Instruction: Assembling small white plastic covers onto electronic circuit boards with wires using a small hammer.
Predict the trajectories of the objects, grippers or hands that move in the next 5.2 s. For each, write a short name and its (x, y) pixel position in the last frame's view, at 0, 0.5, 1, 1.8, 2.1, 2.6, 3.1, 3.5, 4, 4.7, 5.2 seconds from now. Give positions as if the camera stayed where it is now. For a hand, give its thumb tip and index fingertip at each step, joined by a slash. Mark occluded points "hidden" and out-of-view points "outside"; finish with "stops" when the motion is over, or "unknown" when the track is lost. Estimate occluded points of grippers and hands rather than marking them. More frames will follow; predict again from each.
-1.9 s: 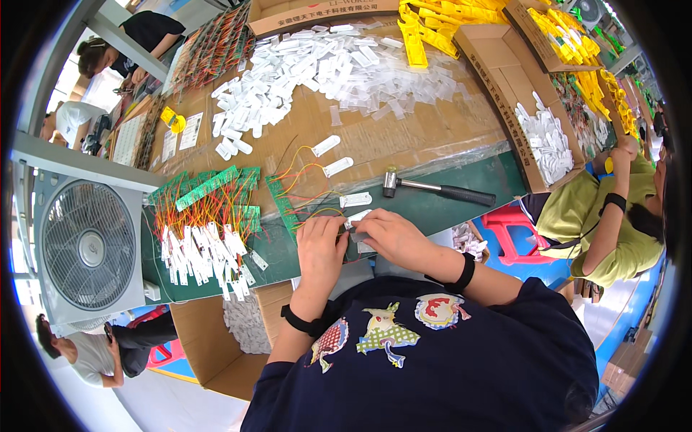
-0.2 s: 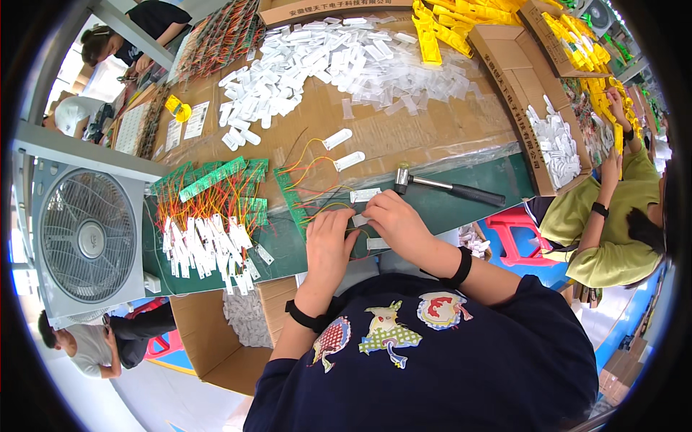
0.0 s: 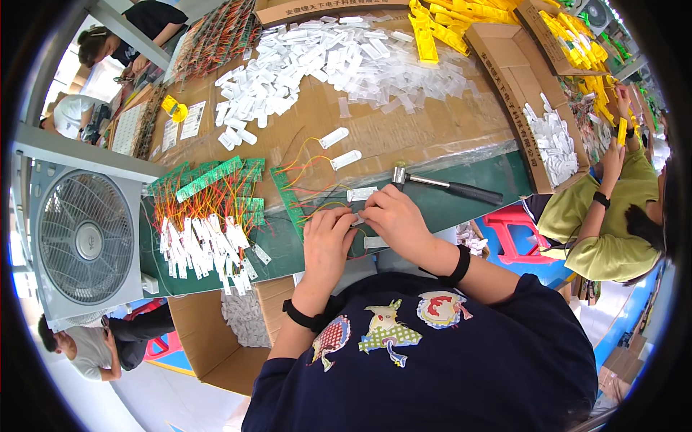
small hammer with black handle: (446, 186) (435, 200) (427, 225) (464, 186) stops
translucent plastic cover: (359, 217) (367, 216) (362, 219) (375, 214) (382, 211) hidden hidden hidden hidden hidden hidden
translucent plastic cover: hidden hidden hidden hidden hidden hidden (422, 177) (424, 191) (426, 207) hidden hidden
left hand: (354, 233)/(354, 219) (354, 233)/(353, 219) (354, 233)/(351, 214) (369, 246)/(368, 219) (377, 244)/(373, 213) (375, 242)/(367, 214) (378, 240)/(358, 212) (376, 244)/(362, 215) (373, 248)/(363, 218) (354, 215)/(346, 201) (343, 216)/(341, 202)
right hand: (374, 222)/(366, 215) (409, 201)/(403, 185) (405, 222)/(398, 203) (434, 178)/(426, 172) (454, 89)/(449, 85) (449, 89)/(446, 85) (428, 187)/(427, 180) (422, 206)/(423, 197) (431, 215)/(432, 205) (358, 220)/(353, 213) (350, 219)/(348, 213)

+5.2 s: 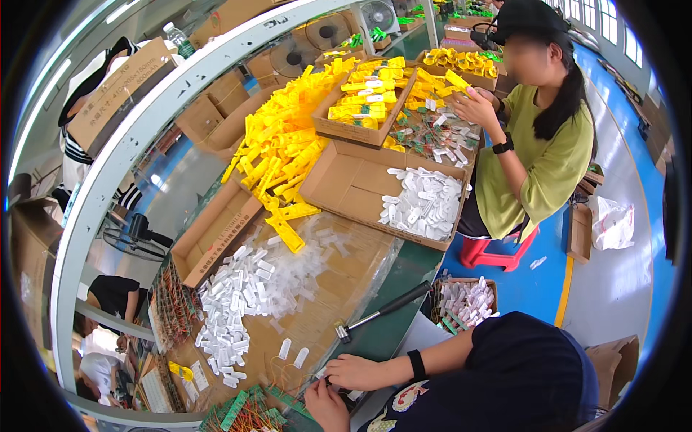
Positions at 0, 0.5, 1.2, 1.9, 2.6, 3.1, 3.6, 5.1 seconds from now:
green circuit board strip with wires and white tabs: (290, 393) (289, 389) (297, 390) (296, 394) (293, 393) (292, 393) (292, 393) (304, 399)
translucent plastic cover: hidden hidden (347, 382) hidden hidden (332, 374) (334, 372) (341, 371)
left hand: (331, 386)/(323, 379) (332, 389)/(323, 383) (339, 398)/(339, 397) (324, 387)/(321, 382) (329, 389)/(319, 377) (331, 388)/(318, 378) (331, 388)/(325, 382) (354, 389)/(339, 376)
right hand: (338, 385)/(334, 382) (340, 387)/(336, 383) (355, 386)/(347, 381) (357, 390)/(346, 384) (351, 388)/(338, 385) (338, 376)/(330, 372) (352, 329)/(342, 322) (359, 333)/(344, 327)

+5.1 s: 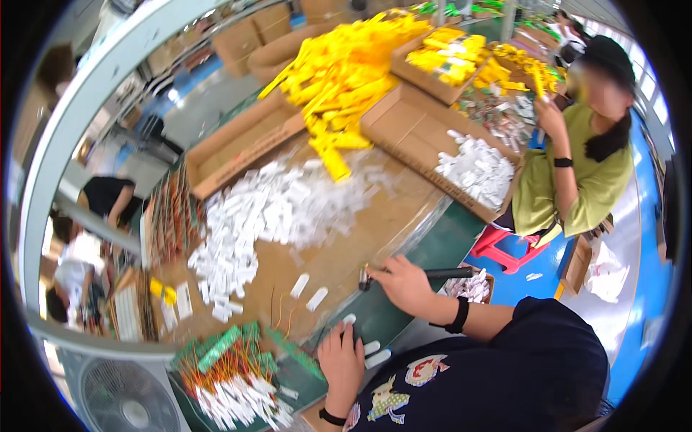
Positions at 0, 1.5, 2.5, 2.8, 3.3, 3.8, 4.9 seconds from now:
small hammer with black handle: (417, 275) (409, 272) (409, 272) (409, 272) (409, 272) (406, 276) (385, 311)
green circuit board strip with wires and white tabs: (303, 346) (293, 336) stops
translucent plastic cover: (349, 320) (353, 349) stops
left hand: (360, 343)/(348, 325) (333, 335)/(330, 339) (326, 333)/(312, 318) (327, 332)/(315, 318) (328, 332)/(321, 323) stops
right hand: (383, 282)/(370, 271) (333, 312)/(327, 306) (334, 320)/(329, 317) (335, 319)/(329, 317) (337, 317)/(328, 314) (374, 287)/(362, 273) (359, 311)/(341, 298)

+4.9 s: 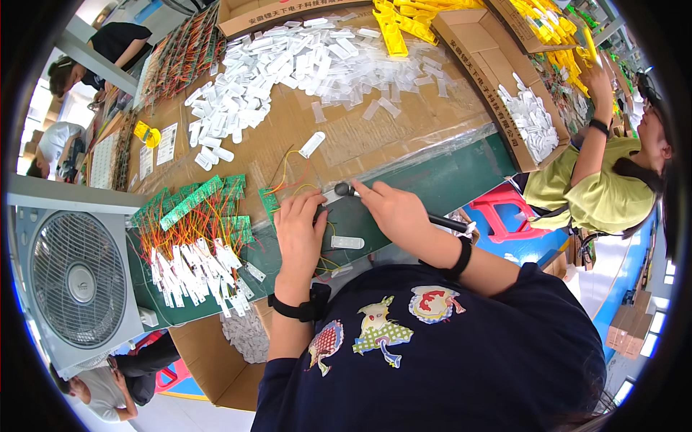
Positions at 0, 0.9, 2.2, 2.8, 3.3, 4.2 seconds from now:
small hammer with black handle: (402, 208) (383, 213) (454, 167) stops
green circuit board strip with wires and white tabs: (281, 210) (281, 206) (291, 225) (295, 214) stops
translucent plastic cover: hidden (340, 191) hidden (352, 212) stops
left hand: (323, 214)/(321, 202) (321, 215)/(302, 190) (363, 228)/(358, 202) (309, 187)/(310, 179) (319, 199)/(321, 184) (323, 204)/(319, 181)
right hand: (371, 199)/(358, 177) (347, 214)/(332, 194) (314, 146)/(312, 142) (331, 182)/(332, 178) (343, 182)/(347, 177) (369, 198)/(365, 190)

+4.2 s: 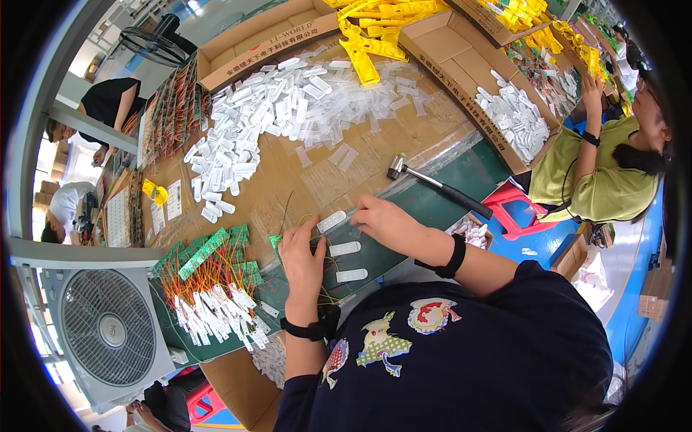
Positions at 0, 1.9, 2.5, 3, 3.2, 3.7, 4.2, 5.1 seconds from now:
small hammer with black handle: (441, 187) (419, 202) (381, 223) (398, 222) (414, 214) (416, 203) stops
green circuit board strip with wires and white tabs: (296, 255) (300, 256) (301, 257) (301, 254) (301, 253) (301, 273) (314, 244) outside
small dark block: hidden (320, 241) (318, 240) (319, 240) (321, 243) (285, 287) (291, 285) (304, 280)
left hand: (323, 241)/(316, 220) (326, 240)/(321, 226) (326, 241)/(310, 220) (326, 239)/(305, 216) (325, 242)/(312, 222) (296, 278)/(287, 283) (296, 244)/(301, 252) (311, 274)/(296, 272)
right hand: (365, 229)/(360, 223) (388, 192)/(385, 182) (348, 219)/(333, 194) (362, 218)/(347, 201) (378, 206)/(365, 189) (326, 253)/(319, 226) (322, 273)/(319, 239) (301, 12)/(294, 7)

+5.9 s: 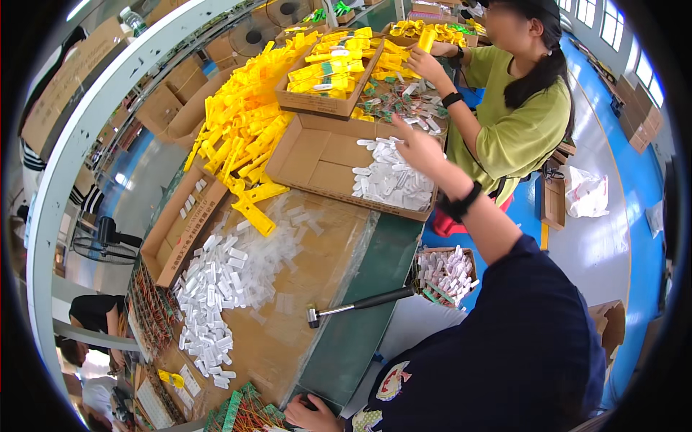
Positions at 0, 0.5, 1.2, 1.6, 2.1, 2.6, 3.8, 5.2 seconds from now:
green circuit board strip with wires and white tabs: (232, 414) (232, 414) hidden hidden hidden hidden (300, 368) (301, 372)
left hand: (310, 395)/(302, 398) (232, 423)/(220, 425) (227, 421)/(208, 419) (227, 426)/(221, 424) outside outside (293, 382)/(285, 380) (220, 379)/(213, 372)
right hand: (399, 145)/(397, 118) (395, 239)/(384, 226) (383, 320)/(375, 318) (381, 321)/(374, 319) (426, 186)/(426, 187) (408, 121)/(405, 115) (373, 308)/(363, 296) (368, 312)/(357, 304)

